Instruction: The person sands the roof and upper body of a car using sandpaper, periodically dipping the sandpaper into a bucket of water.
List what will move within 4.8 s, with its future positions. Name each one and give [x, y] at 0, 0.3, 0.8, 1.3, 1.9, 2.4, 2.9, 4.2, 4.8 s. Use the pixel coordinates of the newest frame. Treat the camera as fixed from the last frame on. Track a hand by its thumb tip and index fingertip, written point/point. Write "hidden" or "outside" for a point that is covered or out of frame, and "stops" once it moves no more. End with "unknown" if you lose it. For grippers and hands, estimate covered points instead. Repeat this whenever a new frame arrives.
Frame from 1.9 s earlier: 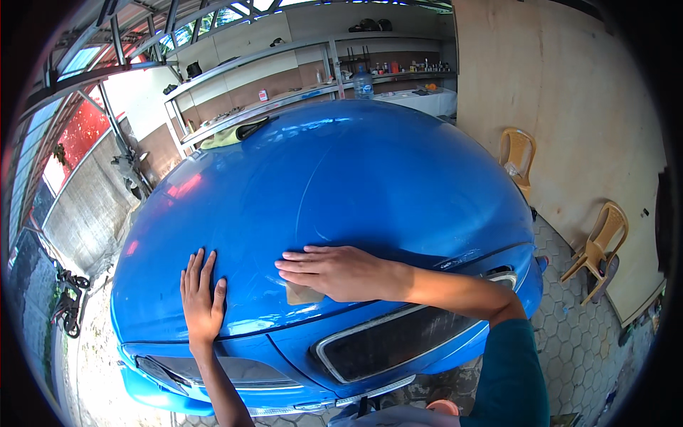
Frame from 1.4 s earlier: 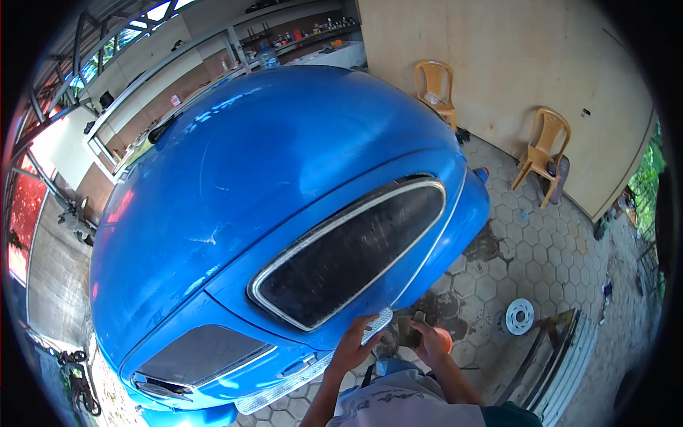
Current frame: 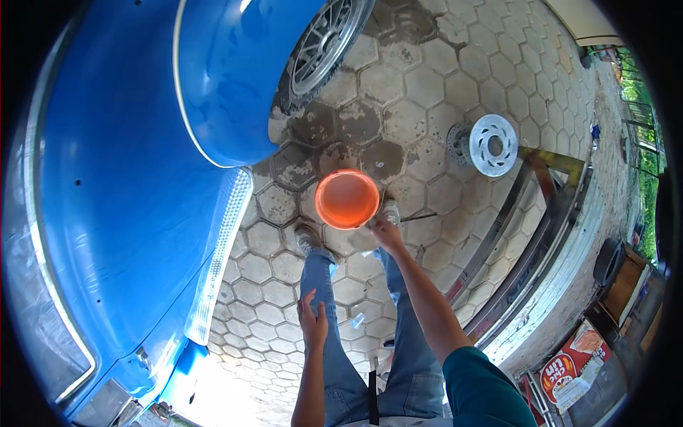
folded gray-brown sandpaper: [374, 223] [356, 187] [363, 215] hidden hidden hidden hidden hidden hidden
left hand: [321, 302]/[312, 290] [316, 323]/[312, 316] [324, 309]/[317, 303] [268, 320]/[268, 313] [145, 397]/[142, 393] unknown
right hand: [365, 228]/[368, 228] [353, 199]/[351, 192] [356, 211]/[359, 208] unknown

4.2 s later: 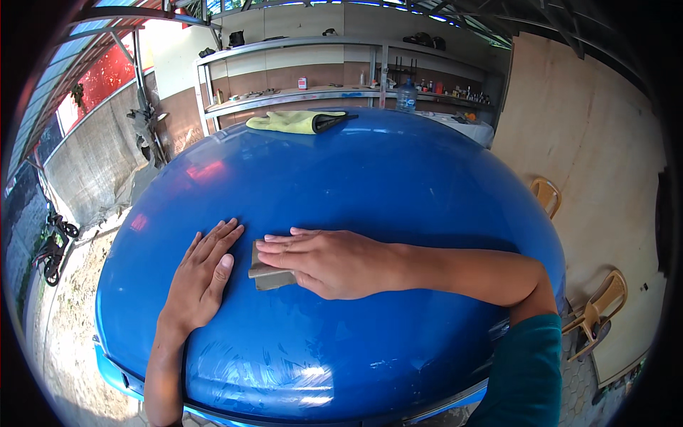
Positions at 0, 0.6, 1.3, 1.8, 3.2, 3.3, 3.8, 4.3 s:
folded gray-brown sandpaper: [272, 267] [372, 210] [324, 168] [289, 249] [391, 139] [296, 190] [311, 168] [288, 162]
left hand: [231, 254]/[239, 227] [232, 256]/[238, 229] [237, 239]/[243, 218] [222, 224]/[223, 214] [180, 293]/[188, 256] [175, 301]/[184, 265] [170, 303]/[180, 269] [169, 304]/[178, 270]
right hand: [299, 253]/[271, 232] [399, 214]/[365, 204] [345, 174]/[317, 168] [322, 246]/[290, 244] [392, 149]/[372, 139] [329, 200]/[293, 183] [336, 180]/[303, 171] [303, 173]/[276, 169]

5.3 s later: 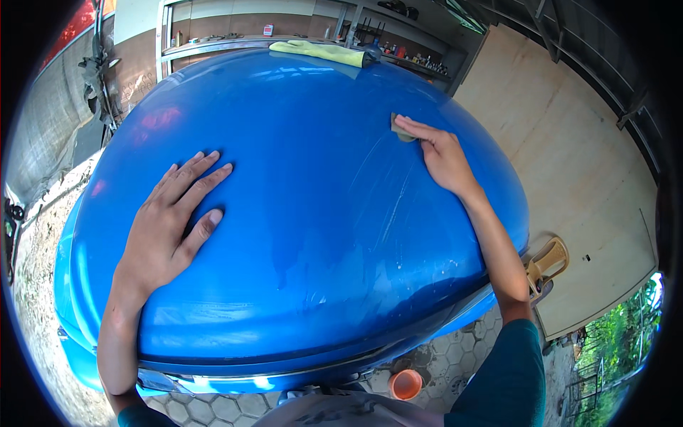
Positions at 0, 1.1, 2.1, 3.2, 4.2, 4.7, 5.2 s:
folded gray-brown sandpaper: [403, 127] [342, 259] [417, 298] [448, 273] [413, 249] [356, 264] [289, 220]
left hand: [217, 215]/[226, 171] [224, 191]/[233, 149] [221, 193]/[228, 151] [213, 202]/[218, 160] unknown
right hand: [421, 151]/[391, 126] [364, 289]/[336, 259] [410, 311]/[405, 299] [453, 280]/[450, 272] [424, 262]/[426, 245] [384, 272]/[369, 249] [316, 224]/[293, 197]

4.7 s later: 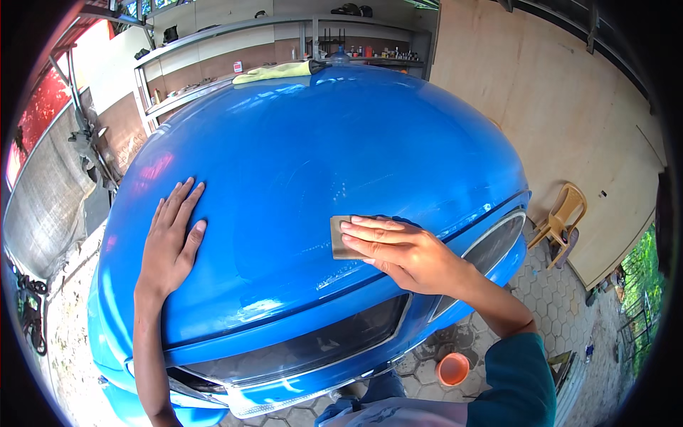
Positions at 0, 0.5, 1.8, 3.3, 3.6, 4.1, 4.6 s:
folded gray-brown sandpaper: [348, 238] [279, 212] [230, 168] [513, 411] [516, 391] [517, 359] [466, 382]
left hand: [204, 221]/[201, 185] [208, 210]/[205, 182] [198, 179]/[192, 167] outside outside [455, 389]/[453, 384] [473, 420]/[459, 418]
right hand: [377, 241]/[356, 222] [304, 210]/[279, 192] [246, 162]/[229, 158] [511, 408]/[512, 407] outside [516, 364]/[517, 357] [466, 379]/[463, 377]

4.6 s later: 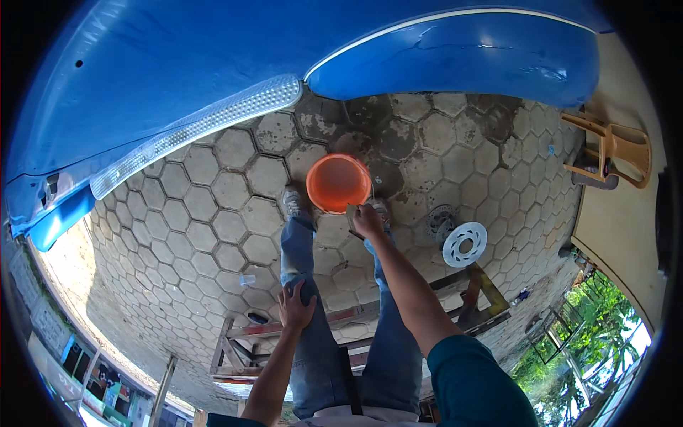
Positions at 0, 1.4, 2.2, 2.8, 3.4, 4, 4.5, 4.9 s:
folded gray-brown sandpaper: [354, 218] [449, 135] hidden hidden hidden hidden hidden hidden
left hand: [316, 295]/[302, 277] [298, 282]/[302, 277] [194, 265]/[202, 257] unknown
right hand: [355, 212]/[357, 205] [445, 130]/[445, 119] unknown

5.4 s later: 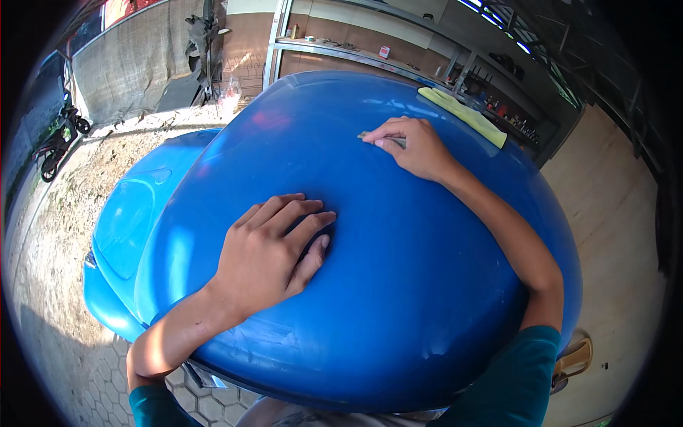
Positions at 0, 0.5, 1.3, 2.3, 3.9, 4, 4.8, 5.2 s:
folded gray-brown sandpaper: [381, 139] [321, 180] [299, 169] [434, 128] [342, 195] [328, 213] [317, 150] [328, 125]
left hand: [319, 245]/[327, 217] [299, 267]/[309, 239] [298, 264]/[308, 236] [310, 270]/[321, 243] [296, 274]/[303, 247] [291, 274]/[299, 247] [224, 198]/[222, 190] [228, 193]/[227, 184]
right hand: [378, 141]/[366, 137] [322, 177]/[306, 176] [294, 174]/[280, 176] [425, 131]/[415, 126] [366, 163]/[362, 159] [349, 184]/[347, 181] [327, 158]/[323, 162] [327, 128]/[326, 130]

